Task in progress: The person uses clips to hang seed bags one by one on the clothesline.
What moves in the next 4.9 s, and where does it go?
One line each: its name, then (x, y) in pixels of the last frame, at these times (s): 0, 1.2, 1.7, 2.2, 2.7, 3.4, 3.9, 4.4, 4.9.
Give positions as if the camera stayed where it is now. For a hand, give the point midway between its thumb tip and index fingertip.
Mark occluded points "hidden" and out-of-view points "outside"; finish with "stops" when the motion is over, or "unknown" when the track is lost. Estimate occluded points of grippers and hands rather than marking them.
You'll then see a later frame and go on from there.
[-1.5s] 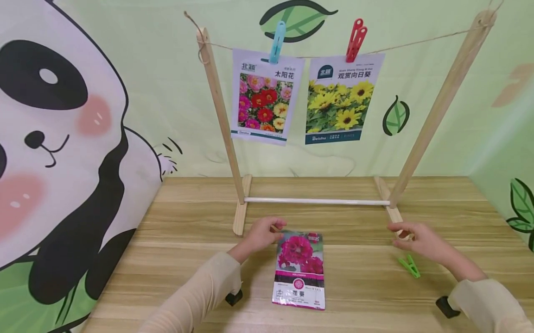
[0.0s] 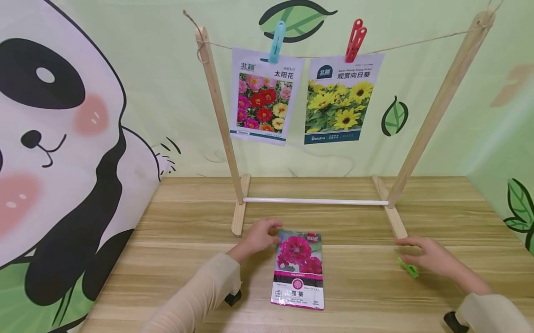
right hand: (383, 243) (396, 249) (394, 255) (395, 258) (401, 259) (397, 257) (395, 255) (391, 255) (390, 256)

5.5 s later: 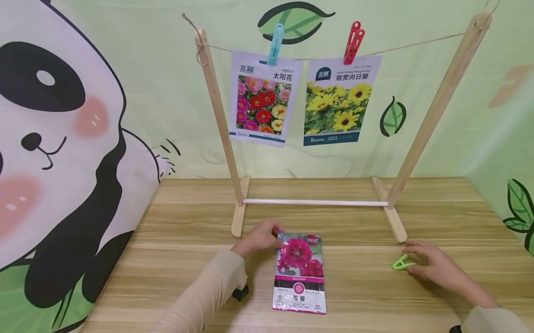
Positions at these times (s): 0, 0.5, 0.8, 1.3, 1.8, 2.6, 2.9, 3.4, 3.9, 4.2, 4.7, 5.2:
magenta hollyhock seed bag: (300, 272) (299, 272) (299, 272) (299, 272) (300, 271) (301, 269) (301, 268) (303, 266) (305, 264) (306, 262) (308, 259) (311, 254)
green clothespin: (402, 264) (400, 261) (400, 261) (400, 259) (399, 256) (395, 250) (395, 247) (396, 243) (396, 239) (396, 237) (393, 235) (394, 230)
left hand: (280, 235) (278, 234) (278, 234) (279, 233) (280, 232) (283, 225) (284, 223) (286, 221) (288, 219) (289, 218) (290, 216) (291, 213)
right hand: (390, 254) (387, 250) (386, 249) (385, 247) (384, 244) (380, 237) (380, 236) (380, 232) (380, 229) (380, 228) (378, 224) (380, 220)

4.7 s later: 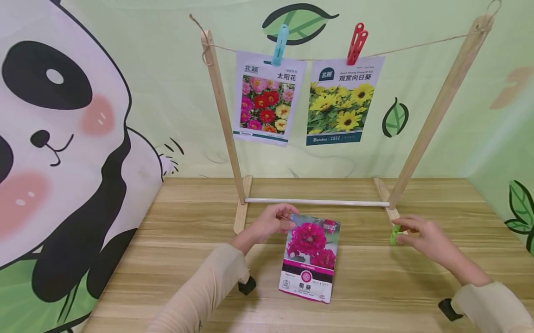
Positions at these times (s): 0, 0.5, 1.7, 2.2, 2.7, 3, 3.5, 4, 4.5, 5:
magenta hollyhock seed bag: (310, 258) (313, 253) (318, 243) (320, 237) (323, 229) (323, 226) (325, 225) (326, 224) (330, 218) (334, 213)
green clothespin: (395, 235) (395, 230) (394, 221) (392, 218) (392, 214) (393, 211) (395, 207) (396, 203) (399, 198) (400, 192)
left hand: (292, 215) (293, 212) (298, 205) (300, 202) (303, 198) (303, 197) (305, 195) (306, 192) (309, 188) (313, 184)
right hand: (380, 224) (381, 220) (380, 212) (378, 211) (378, 207) (378, 205) (381, 201) (382, 198) (385, 192) (387, 187)

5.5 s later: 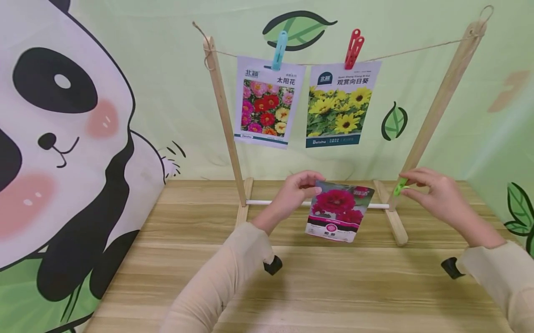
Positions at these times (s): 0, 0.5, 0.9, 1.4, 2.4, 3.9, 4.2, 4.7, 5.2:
magenta hollyhock seed bag: (338, 212) (340, 207) (342, 202) (343, 198) (352, 187) (358, 176) (359, 176) (362, 172) (367, 169)
green clothespin: (400, 187) (402, 181) (403, 176) (405, 171) (408, 159) (411, 142) (411, 138) (412, 133) (413, 128)
left hand: (315, 183) (318, 178) (319, 174) (320, 170) (328, 160) (334, 149) (335, 148) (338, 146) (343, 142)
right hand: (387, 183) (388, 178) (391, 174) (391, 169) (394, 158) (397, 141) (398, 137) (398, 133) (400, 127)

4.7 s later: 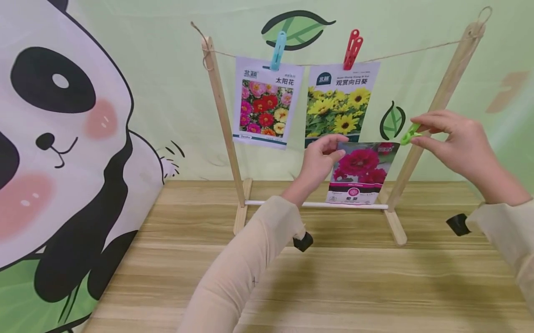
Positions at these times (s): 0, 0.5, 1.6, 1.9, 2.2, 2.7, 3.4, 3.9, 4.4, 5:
magenta hollyhock seed bag: (361, 173) (365, 169) (373, 161) (375, 159) (376, 156) (378, 151) (380, 143) (380, 138) (385, 133) (389, 130)
green clothespin: (411, 134) (412, 128) (413, 116) (413, 113) (414, 110) (416, 104) (417, 96) (415, 92) (419, 83) (424, 76)
left hand: (337, 146) (342, 143) (348, 135) (350, 133) (350, 130) (353, 125) (354, 118) (353, 112) (357, 107) (361, 103)
right hand: (397, 134) (399, 128) (400, 117) (400, 113) (400, 111) (403, 106) (404, 99) (402, 94) (407, 85) (411, 76)

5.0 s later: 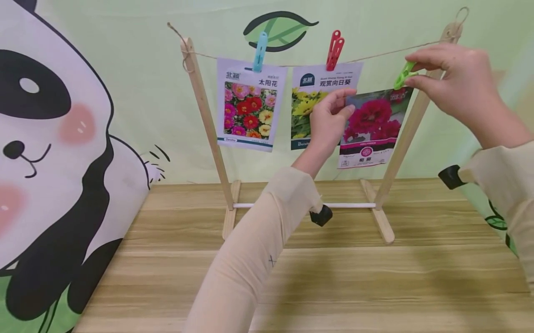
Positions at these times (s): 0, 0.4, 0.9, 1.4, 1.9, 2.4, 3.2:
magenta hollyhock seed bag: (374, 130) (375, 126) (378, 121) (378, 117) (381, 112) (382, 109) (385, 105)
green clothespin: (405, 76) (406, 71) (410, 66) (411, 62) (416, 56) (416, 51) (416, 41)
left hand: (345, 104) (348, 101) (351, 95) (351, 91) (354, 86) (356, 83) (358, 80)
right hand: (392, 76) (393, 72) (397, 67) (398, 63) (403, 56) (402, 52) (404, 40)

